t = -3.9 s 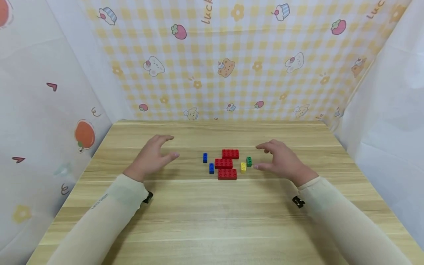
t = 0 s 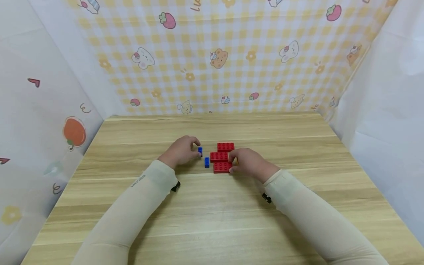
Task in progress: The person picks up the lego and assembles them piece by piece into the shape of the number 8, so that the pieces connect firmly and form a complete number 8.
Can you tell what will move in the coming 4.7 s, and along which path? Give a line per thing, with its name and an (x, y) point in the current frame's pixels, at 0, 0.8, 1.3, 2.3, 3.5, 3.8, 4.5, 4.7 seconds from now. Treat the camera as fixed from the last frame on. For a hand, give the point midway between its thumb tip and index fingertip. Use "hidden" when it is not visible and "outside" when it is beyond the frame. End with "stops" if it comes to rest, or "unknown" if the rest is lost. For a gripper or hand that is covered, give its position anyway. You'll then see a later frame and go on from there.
small blue lego brick: (200, 151) (201, 151) (200, 149) (208, 156) (215, 163) stops
left hand: (197, 151) (199, 153) (199, 151) (207, 158) (214, 168) stops

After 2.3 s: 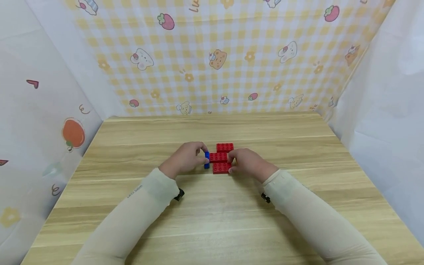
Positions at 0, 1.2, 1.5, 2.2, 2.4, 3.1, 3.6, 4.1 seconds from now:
small blue lego brick: (207, 156) (214, 164) stops
left hand: (206, 159) (213, 168) stops

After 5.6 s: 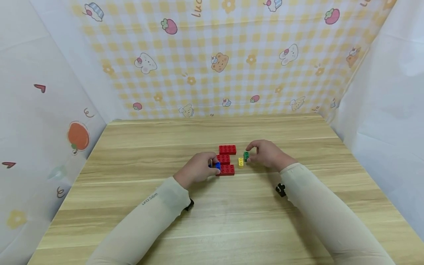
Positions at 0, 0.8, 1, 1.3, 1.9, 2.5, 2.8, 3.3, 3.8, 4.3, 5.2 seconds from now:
small green lego brick: (246, 156) (247, 156) (247, 155) (248, 155) (246, 156) (245, 157) (245, 157) (243, 158) (239, 161) (236, 164) (233, 165)
right hand: (246, 156) (246, 157) (247, 157) (247, 157) (246, 158) (244, 159) (244, 159) (242, 161) (238, 163) (234, 166) (231, 168)

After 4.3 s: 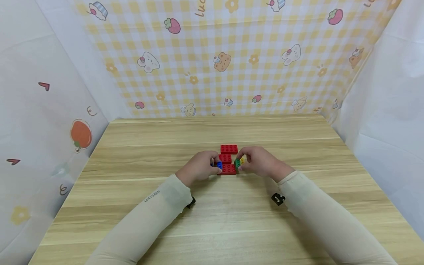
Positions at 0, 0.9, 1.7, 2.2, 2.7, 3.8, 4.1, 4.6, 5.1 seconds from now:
left hand: (217, 171) (217, 170) (217, 170) (217, 170) (218, 167) (215, 158) stops

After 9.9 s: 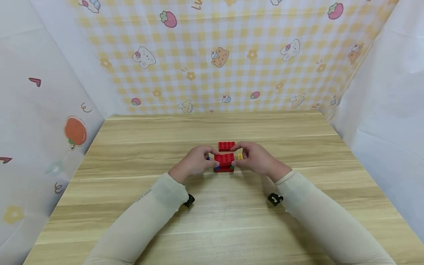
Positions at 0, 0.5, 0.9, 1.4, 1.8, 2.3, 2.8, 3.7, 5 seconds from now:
left hand: (217, 160) (218, 160) (218, 161) (218, 161) (218, 162) (218, 162) (218, 161) (212, 154) (207, 160)

